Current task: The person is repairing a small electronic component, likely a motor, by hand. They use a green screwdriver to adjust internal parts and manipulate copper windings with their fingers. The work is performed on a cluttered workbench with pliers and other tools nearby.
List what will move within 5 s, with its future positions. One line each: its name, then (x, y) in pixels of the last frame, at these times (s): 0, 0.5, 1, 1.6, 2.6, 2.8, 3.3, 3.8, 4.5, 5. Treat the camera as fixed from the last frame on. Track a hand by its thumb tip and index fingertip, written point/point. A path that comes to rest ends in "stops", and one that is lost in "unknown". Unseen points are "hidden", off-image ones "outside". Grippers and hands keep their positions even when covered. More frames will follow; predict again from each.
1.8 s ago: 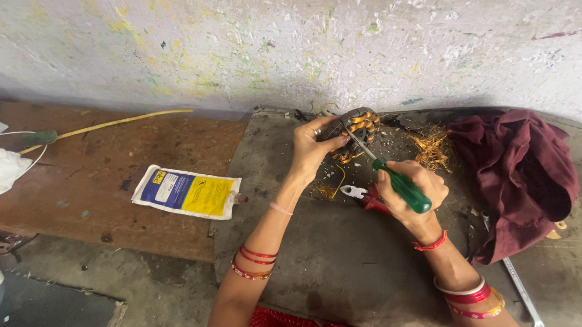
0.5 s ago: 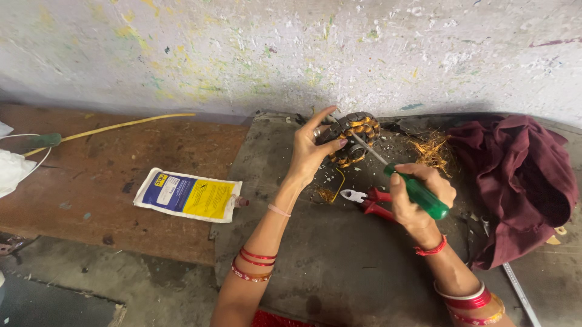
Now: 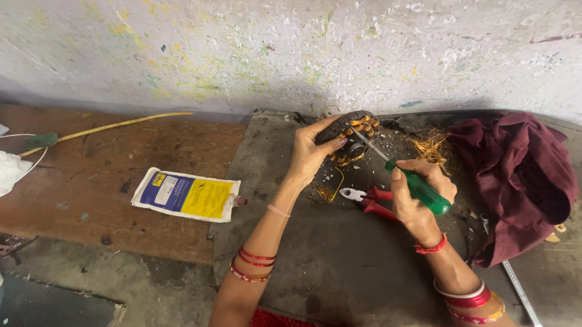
green-handled screwdriver: (403, 175) (402, 173) (399, 172) (412, 168) (416, 173) (414, 173) (388, 186) (389, 185) (419, 160) (400, 174)
left hand: (346, 143)/(343, 116) (345, 143)/(346, 118) (346, 146)/(348, 122) (347, 148)/(350, 122) (347, 149)/(352, 125) (347, 149)/(352, 125) (350, 146)/(346, 115) (347, 144)/(348, 126) stops
right hand: (398, 165)/(407, 163) (396, 166)/(402, 159) (394, 166)/(398, 158) (412, 162)/(413, 156) (416, 170)/(417, 161) (412, 168)/(415, 161) (382, 180)/(382, 175) (383, 179)/(384, 173) (422, 157)/(418, 149) (382, 165)/(382, 158)

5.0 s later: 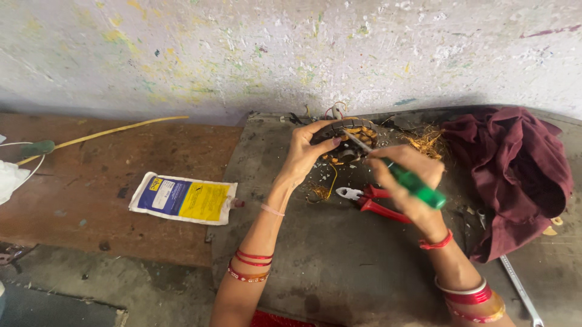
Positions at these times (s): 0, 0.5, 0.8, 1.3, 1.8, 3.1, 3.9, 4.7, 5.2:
green-handled screwdriver: (395, 170) (408, 150) (376, 176) (400, 136) (394, 147) (386, 161) (373, 164) stops
left hand: (339, 141)/(341, 124) (339, 140)/(341, 124) (338, 139)/(340, 121) (336, 130)/(335, 113) (336, 129)/(337, 113) (339, 131)/(338, 118) (341, 130)/(340, 114) stops
right hand: (377, 162)/(376, 155) (399, 139)/(387, 137) (362, 165)/(362, 158) (392, 122)/(382, 124) (378, 128)/(368, 130) (372, 146)/(373, 147) (360, 154)/(363, 144) stops

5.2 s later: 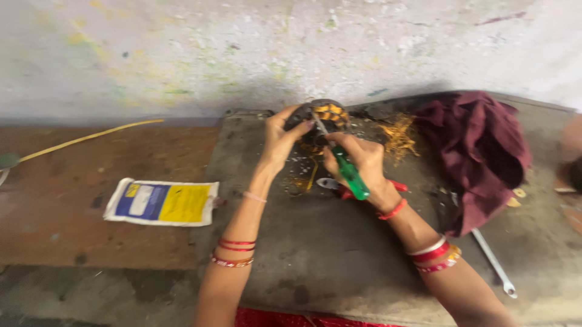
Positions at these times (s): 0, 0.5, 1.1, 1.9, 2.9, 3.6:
round motor stator with copper windings: (318, 125) (320, 124) (363, 127) (393, 131) stops
green-handled screwdriver: (340, 156) (341, 156) (394, 154) (412, 148) (437, 144) (424, 120)
left hand: (312, 124)/(310, 109) (314, 122)/(313, 110) (357, 116)/(358, 105) (388, 130)/(389, 104) (394, 126)/(397, 115) (391, 123)/(395, 112)
right hand: (327, 149)/(330, 137) (329, 151)/(331, 137) (383, 131)/(384, 134) (392, 132)/(402, 125) (412, 129)/(418, 125) (400, 109)/(407, 110)

